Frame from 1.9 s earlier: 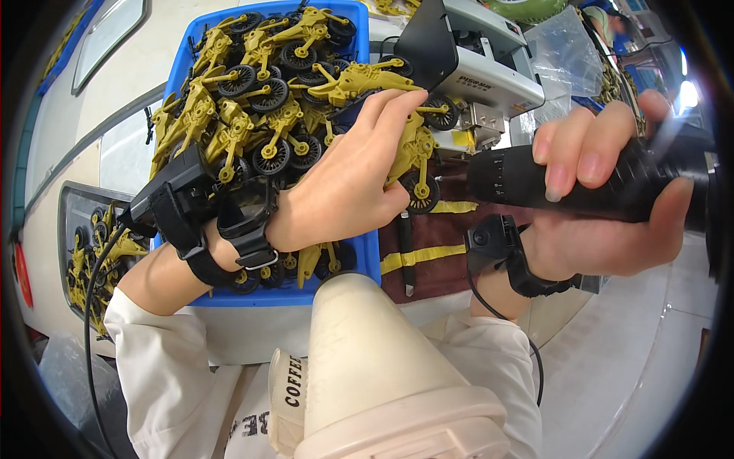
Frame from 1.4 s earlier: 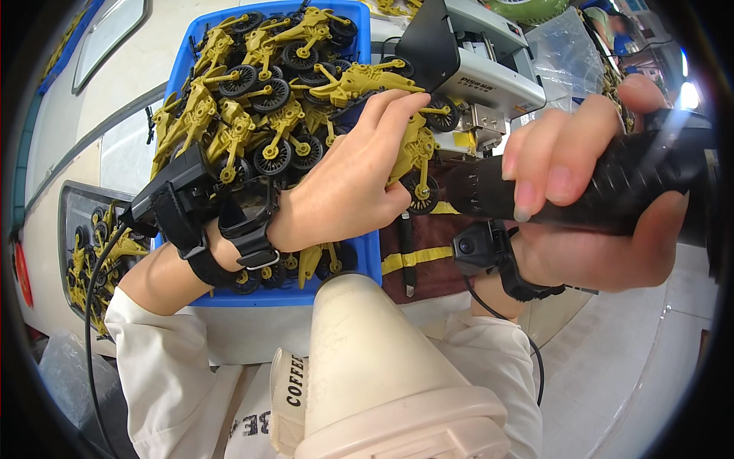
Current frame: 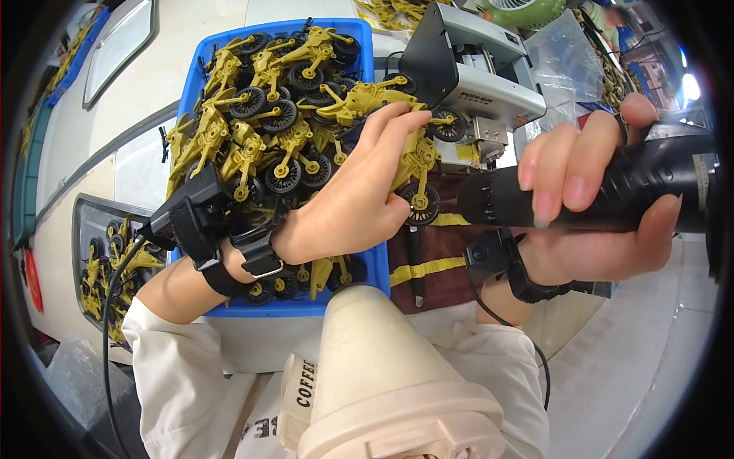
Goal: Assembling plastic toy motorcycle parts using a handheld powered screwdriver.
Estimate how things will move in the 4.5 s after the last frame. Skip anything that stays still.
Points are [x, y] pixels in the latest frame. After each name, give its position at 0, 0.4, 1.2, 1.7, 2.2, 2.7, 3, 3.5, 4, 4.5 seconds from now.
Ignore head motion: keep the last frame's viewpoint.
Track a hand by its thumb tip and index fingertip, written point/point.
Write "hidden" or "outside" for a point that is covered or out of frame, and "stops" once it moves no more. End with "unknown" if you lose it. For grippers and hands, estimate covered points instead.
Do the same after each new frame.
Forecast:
black powered screwdriver: [596, 189] [590, 190] [596, 183] [609, 193] [599, 186] [613, 195] [599, 188] [594, 172] [597, 171] [594, 176]
yellow toy motorcycle: [417, 161] [415, 162] [413, 148] [426, 147] [411, 149] [406, 146] [408, 158] [70, 278] hidden hidden
left hand: [391, 189]/[428, 114] [392, 192]/[423, 114] [379, 181]/[403, 94] [391, 184]/[419, 97] [387, 189]/[404, 101] [391, 171]/[420, 102] [386, 177]/[424, 122] [83, 310]/[63, 279] [177, 184]/[142, 121] [210, 152]/[195, 92]
right hand: [679, 211]/[617, 72] [671, 245]/[612, 68] [677, 230]/[624, 70] [682, 249]/[660, 109] [682, 250]/[643, 83] [697, 250]/[691, 151] [688, 242]/[675, 139] [695, 198]/[662, 110] [694, 206]/[658, 104] [695, 205]/[656, 108]

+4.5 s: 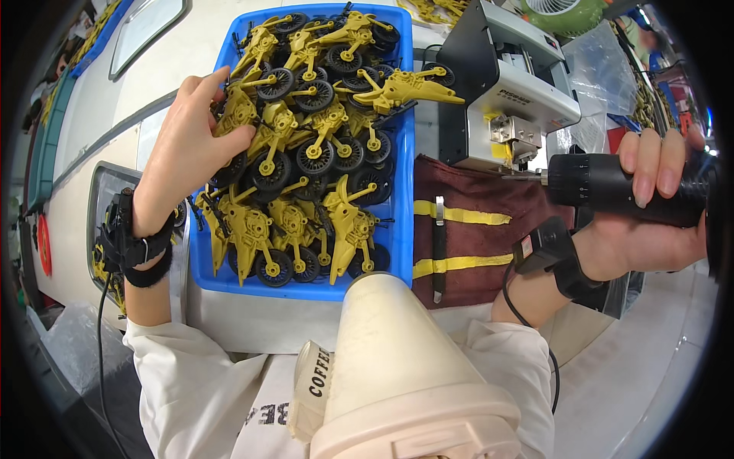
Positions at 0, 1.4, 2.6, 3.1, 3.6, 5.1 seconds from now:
black powered screwdriver: [625, 188] [608, 226] [626, 139] [616, 237] [604, 230] [599, 250]
yellow toy motorcycle: [237, 110] [423, 185] [412, 189] [392, 187] [393, 189] [398, 188]
left hand: [238, 127]/[226, 66] [424, 205]/[435, 154] [403, 201]/[427, 153] [410, 208]/[414, 143] [413, 210]/[417, 149] [412, 215]/[422, 141]

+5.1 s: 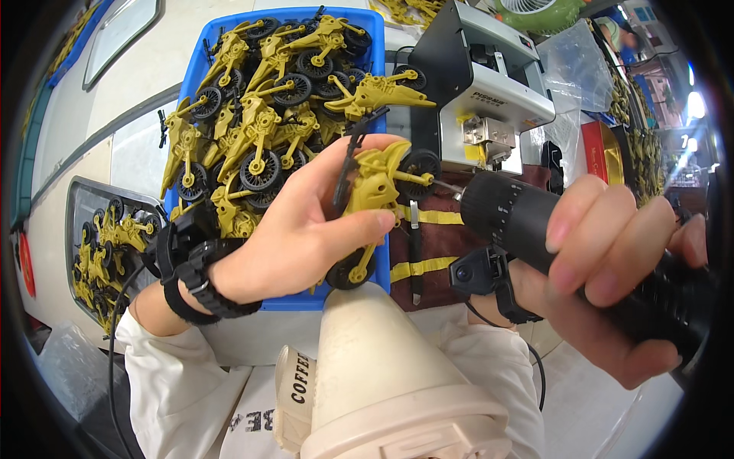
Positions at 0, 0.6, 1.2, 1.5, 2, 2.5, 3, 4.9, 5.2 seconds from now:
black powered screwdriver: [579, 250] [591, 133] [591, 137] [602, 179] [555, 182] [551, 170] [550, 171] [583, 187] [581, 190]
yellow toy motorcycle: [373, 195] [361, 177] [360, 170] [370, 173] [366, 186] [360, 187] [354, 183] [366, 187] [367, 189]
left hand: [388, 223]/[396, 147] [376, 195]/[381, 140] [363, 174]/[387, 145] [372, 180]/[387, 149] [399, 235]/[414, 166] [402, 254]/[412, 189] [401, 251]/[397, 178] [396, 241]/[405, 180] [395, 241]/[405, 183]
right hand: [637, 397]/[693, 252] [577, 124]/[571, 100] [586, 121]/[579, 95] [672, 184]/[641, 111] [668, 163]/[618, 81] [659, 136]/[597, 59] [665, 147]/[599, 55] [690, 200]/[650, 100] [691, 195]/[644, 92]

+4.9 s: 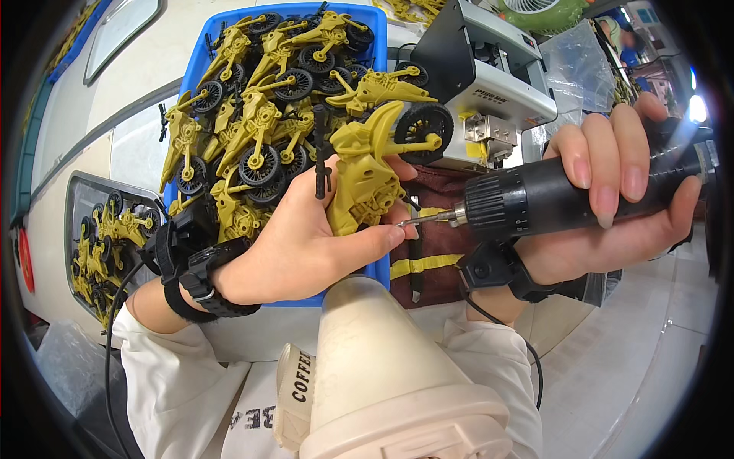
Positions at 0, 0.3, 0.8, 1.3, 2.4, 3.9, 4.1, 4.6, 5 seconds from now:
black powered screwdriver: [585, 184] [583, 187] [596, 230] [588, 230] [598, 215] [556, 283] [549, 279] [539, 279] [550, 257]
yellow toy motorcycle: [367, 181] [368, 184] [384, 178] [384, 178] [421, 171] [387, 146] [383, 145] [378, 144] [410, 194]
left hand: [396, 236]/[407, 175] [395, 236]/[407, 178] [400, 214]/[417, 177] [402, 223]/[403, 155] [421, 208]/[420, 147] [381, 236]/[410, 147] [385, 229]/[407, 145] [364, 237]/[402, 145] [382, 241]/[410, 174]
right hand: [692, 199]/[652, 98] [692, 194]/[646, 90] [684, 319]/[695, 200] [680, 335]/[693, 198] [687, 301]/[698, 164] [628, 405]/[690, 274] [613, 419]/[694, 275] [571, 431]/[686, 252] [591, 418]/[662, 198]

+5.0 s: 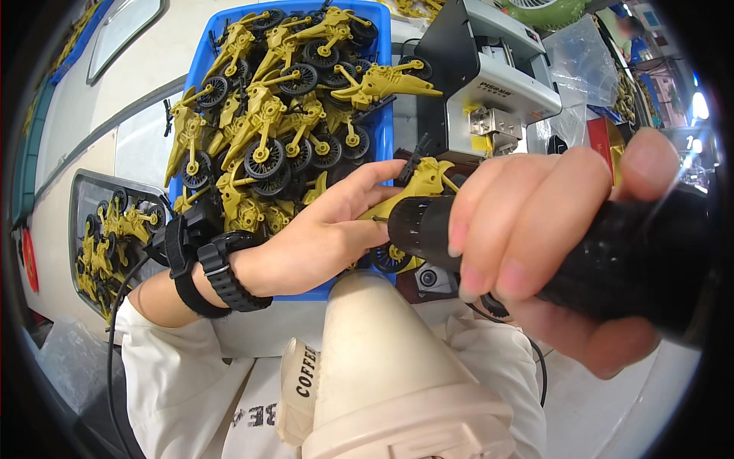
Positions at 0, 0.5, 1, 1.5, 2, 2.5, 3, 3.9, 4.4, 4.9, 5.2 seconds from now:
black powered screwdriver: [556, 250] [629, 188] [604, 210] [576, 244] [558, 236] [567, 250] [614, 245] [615, 254] [607, 245] [589, 226] [583, 215]
yellow toy motorcycle: [415, 189] [389, 133] [383, 129] [382, 133] [375, 135] [410, 167] [405, 149] [400, 147] [399, 126] [97, 111] [81, 259]
left hand: [386, 236]/[415, 169] [381, 181]/[396, 127] [375, 190]/[381, 125] [376, 198]/[382, 126] [372, 194]/[386, 150] [376, 192]/[403, 165] [377, 182]/[392, 147] [377, 181]/[393, 141] [371, 158]/[388, 121] [83, 179]/[118, 97] [84, 285]/[85, 263]
right hand: [596, 417]/[670, 188] [696, 216]/[682, 149] [687, 267]/[678, 160] [650, 347]/[676, 187] [600, 356]/[629, 171] [591, 388]/[635, 186] [678, 331]/[696, 221] [677, 345]/[698, 242] [681, 329]/[672, 274] [689, 259]/[680, 206] [703, 241]/[702, 157]

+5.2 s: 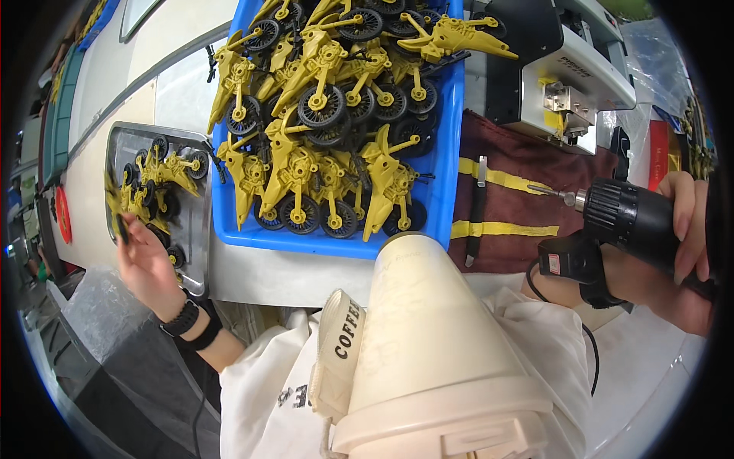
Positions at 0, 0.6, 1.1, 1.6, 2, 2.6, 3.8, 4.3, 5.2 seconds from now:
black powered screwdriver: [645, 227] [661, 257] [656, 256] [654, 253] [656, 267] [672, 272] [660, 248] [681, 220] [677, 175]
yellow toy motorcycle: [454, 37] [454, 37] [454, 37] [454, 37] [454, 37] [454, 37] [454, 37] [521, 11] [445, 129]
left hand: [120, 234]/[122, 213] [147, 242]/[104, 230] [409, 302]/[429, 243] [408, 310]/[426, 270] [421, 271]/[429, 231] [427, 265]/[446, 209] [278, 211]/[334, 103] [460, 28]/outside [425, 168]/[482, 125]

